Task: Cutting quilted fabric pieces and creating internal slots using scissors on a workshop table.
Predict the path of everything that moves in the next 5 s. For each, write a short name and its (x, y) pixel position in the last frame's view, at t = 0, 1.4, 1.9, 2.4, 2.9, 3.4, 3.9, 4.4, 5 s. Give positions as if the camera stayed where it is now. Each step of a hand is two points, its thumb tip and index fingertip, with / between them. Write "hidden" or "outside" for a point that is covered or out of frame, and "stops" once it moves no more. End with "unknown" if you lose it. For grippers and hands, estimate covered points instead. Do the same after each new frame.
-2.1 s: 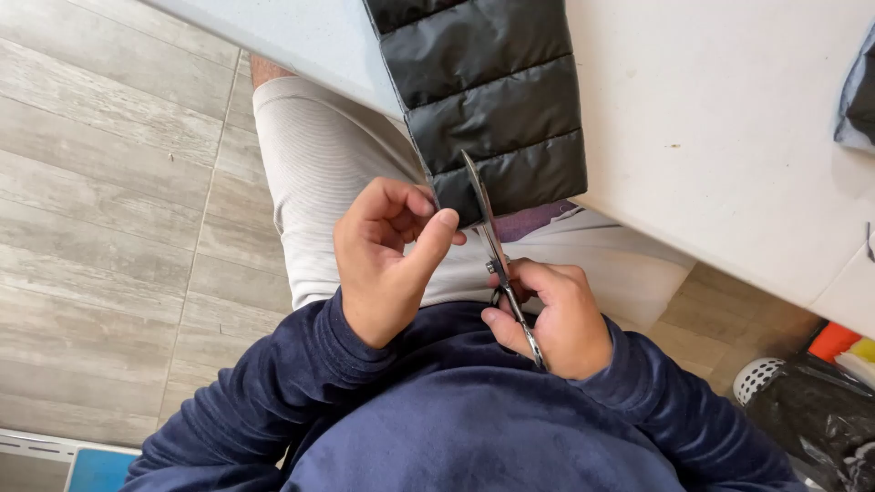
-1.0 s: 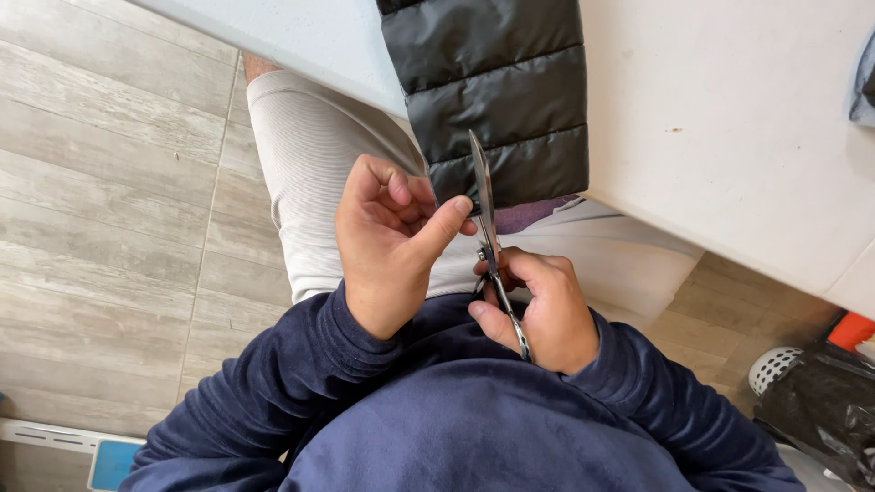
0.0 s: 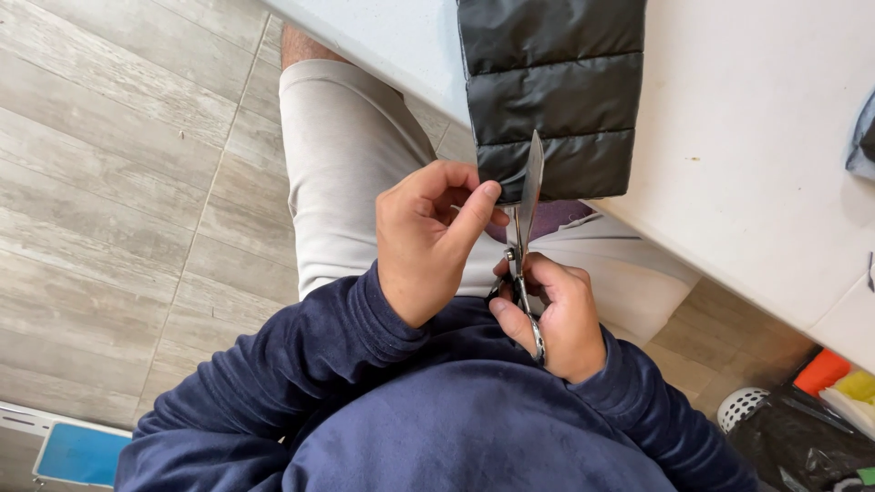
black quilted fabric piece: (554, 75) (549, 82) (553, 82) (554, 85) (560, 85) (557, 89) stops
left hand: (494, 183)/(488, 198) (502, 190)/(456, 174) (504, 182)/(455, 163) (505, 184)/(453, 161) stops

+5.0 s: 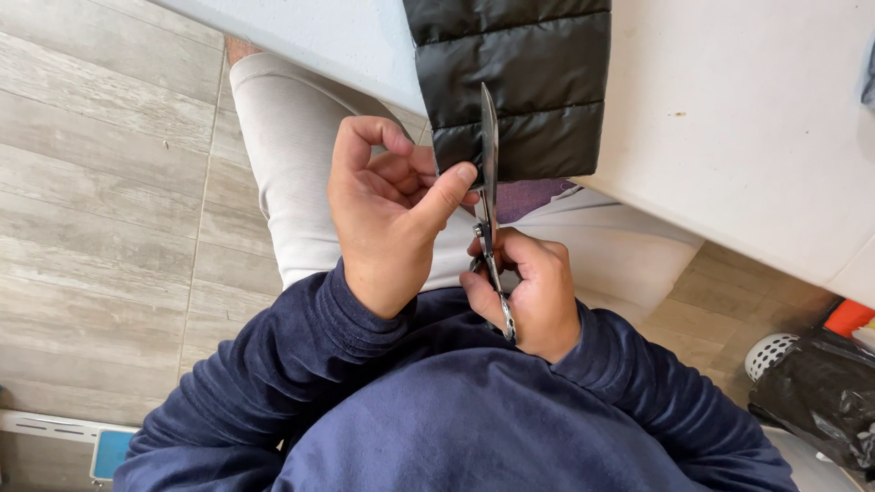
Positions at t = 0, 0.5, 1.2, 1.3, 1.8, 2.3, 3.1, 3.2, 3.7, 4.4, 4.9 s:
black quilted fabric piece: (511, 61) (516, 60) (513, 62) (512, 63) (515, 64) (523, 68) (528, 72) (528, 68) (431, 39) (306, 35) (300, 55)
metal tailor's scissors: (487, 225) (488, 221) (488, 219) (488, 220) (489, 217) (493, 218) (495, 217) (497, 217) (513, 211) (582, 158) (585, 78)
left hand: (471, 168)/(402, 154) (471, 171)/(405, 158) (467, 164)/(403, 146) (467, 164)/(404, 146) (471, 166)/(406, 152) (473, 172)/(410, 158) (479, 180)/(417, 164) (484, 180)/(423, 153) (456, 155)/(430, 119) (423, 126)/(349, 59) (427, 144)/(358, 84)
right hand: (468, 276)/(474, 255) (462, 273)/(473, 253) (463, 273)/(473, 252) (462, 273)/(473, 252) (463, 271)/(475, 248) (471, 267)/(478, 251) (474, 270)/(476, 249) (477, 268)/(481, 248) (514, 263)/(547, 253) (527, 236)/(533, 194) (488, 168)/(527, 121)

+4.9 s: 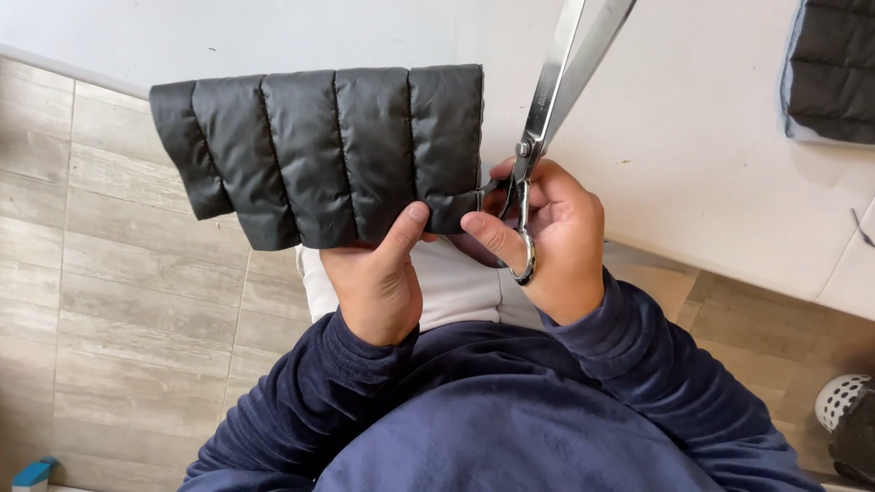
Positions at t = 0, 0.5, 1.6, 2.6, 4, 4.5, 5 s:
black quilted fabric piece: (328, 153) (315, 148) (274, 106) (294, 115) (321, 126) (327, 129) (333, 128)
metal tailor's scissors: (530, 148) (542, 149) (461, 237) (466, 204) (474, 198) (478, 200) (480, 201)
left hand: (421, 204)/(369, 167) (420, 196)/(365, 169) (414, 154)/(338, 118) (437, 154)/(383, 128) (453, 168)/(420, 189) (453, 174)/(419, 167) (462, 180)/(429, 197)
right hand: (467, 218)/(495, 181) (488, 202)/(506, 177) (437, 292)/(440, 257) (438, 252)/(449, 229) (441, 244)/(450, 225) (449, 241)/(460, 243) (457, 246)/(460, 231)

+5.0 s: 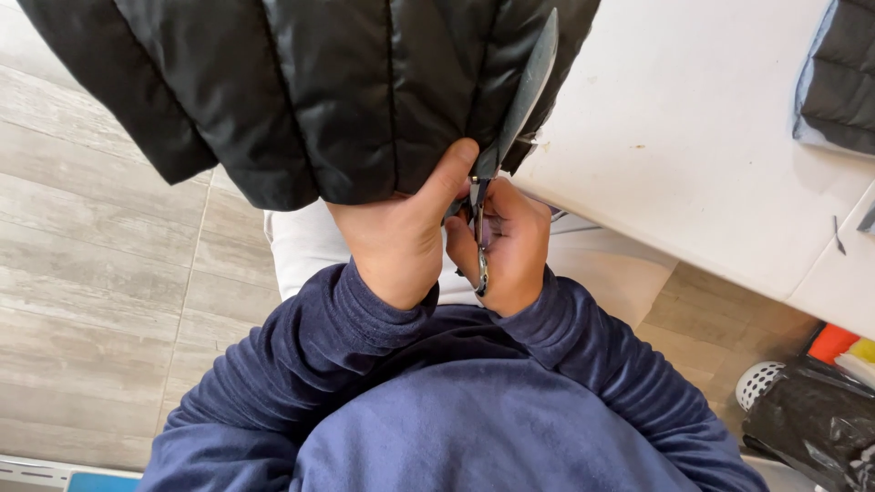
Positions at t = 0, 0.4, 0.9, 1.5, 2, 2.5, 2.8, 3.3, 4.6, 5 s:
black quilted fabric piece: (328, 66) (330, 57) (332, 56) (350, 44) (426, 58) (438, 76) (437, 90) (445, 99) (482, 55) (482, 55)
metal tailor's scissors: (485, 174) (485, 174) (488, 168) (489, 298) (525, 297) (518, 286) (483, 264) (467, 238) (473, 173) (558, 327)
small black-and-grey fabric scrap: hidden hidden hidden hidden hidden hidden hidden hidden (405, 227) (350, 211)
left hand: (475, 147)/(436, 163) (469, 141)/(445, 176) (473, 145)/(457, 178) (388, 122)/(352, 98) (399, 136)/(339, 120) (422, 174)/(357, 176) (435, 187)/(364, 189) (436, 201)/(364, 197) (405, 220)/(351, 215) (346, 200)/(330, 196)
right hand: (455, 221)/(459, 205) (453, 227)/(460, 217) (460, 222)/(461, 208) (495, 335)/(491, 314) (520, 331)/(512, 312) (525, 334)/(514, 316) (484, 312)/(482, 293) (466, 292)/(461, 268) (464, 240)/(458, 221) (573, 389)/(543, 352)

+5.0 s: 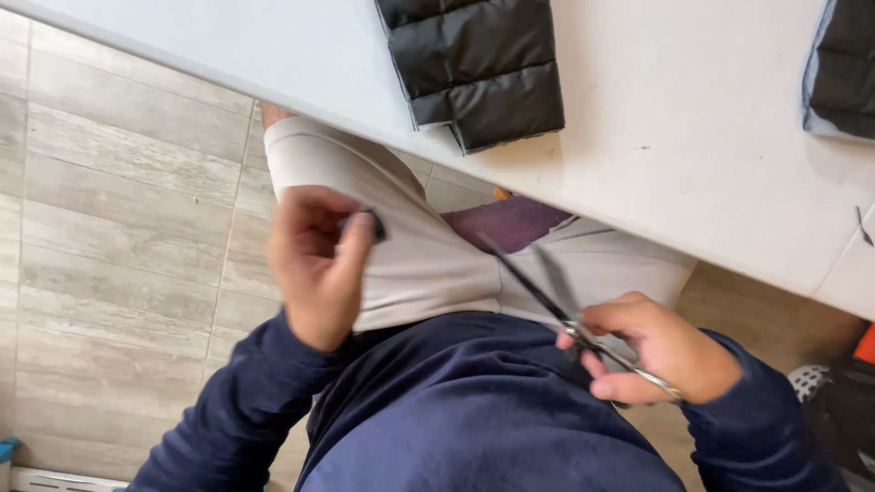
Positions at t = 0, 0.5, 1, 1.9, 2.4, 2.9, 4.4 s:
black quilted fabric piece: (474, 57) (474, 57) (440, 34) (484, 81) (441, 39) hidden (431, 32)
metal tailor's scissors: (574, 328) (827, 129) (803, 89) (655, 30) stops
small black-and-grey fabric scrap: (369, 225) (770, 56) stops
left hand: (365, 215)/(350, 211) outside (438, 119)/outside (457, 65)/(413, 89) outside unknown
right hand: (593, 389)/(562, 354) (784, 206)/(866, 134) (798, 157)/(833, 101) (566, 182)/(559, 135) (557, 165)/(530, 151) (601, 168)/(603, 149) (655, 165)/(656, 163)

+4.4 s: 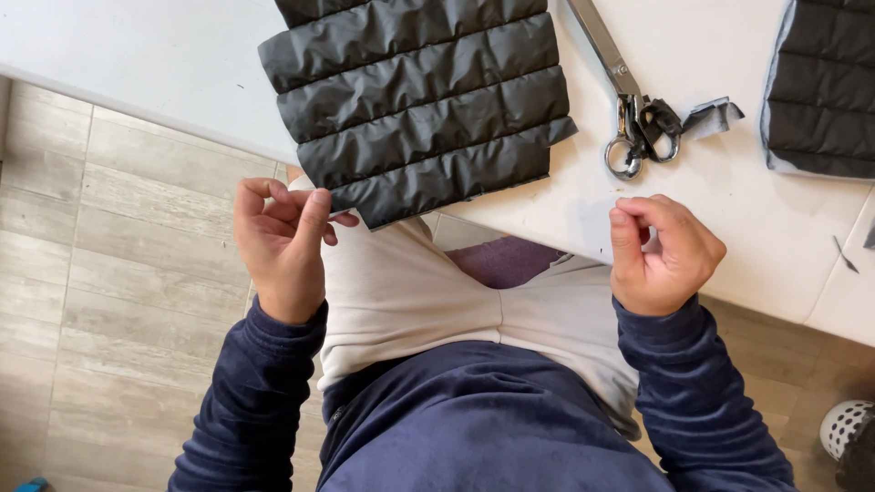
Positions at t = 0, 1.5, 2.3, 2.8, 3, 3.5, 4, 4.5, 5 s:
black quilted fabric piece: (421, 102) (432, 105) (443, 143) (436, 184) (435, 178) (438, 173) (441, 175) (434, 183) (433, 182)
left hand: (321, 192)/(286, 205) (362, 213)/(320, 224) (371, 248)/(328, 265) (330, 251)/(300, 261) (287, 185)/(257, 206) (303, 163)/(254, 187) (315, 172)/(257, 193) (309, 169)/(253, 193) (301, 176)/(265, 196)
right hand: (621, 205)/(624, 203) (651, 145)/(681, 99) (581, 151)/(612, 110) (511, 216)/(535, 144) (510, 220)/(534, 150) (510, 220)/(542, 153) (551, 83)/(548, 40) (601, 58)/(584, 37) (665, 95)/(680, 92)

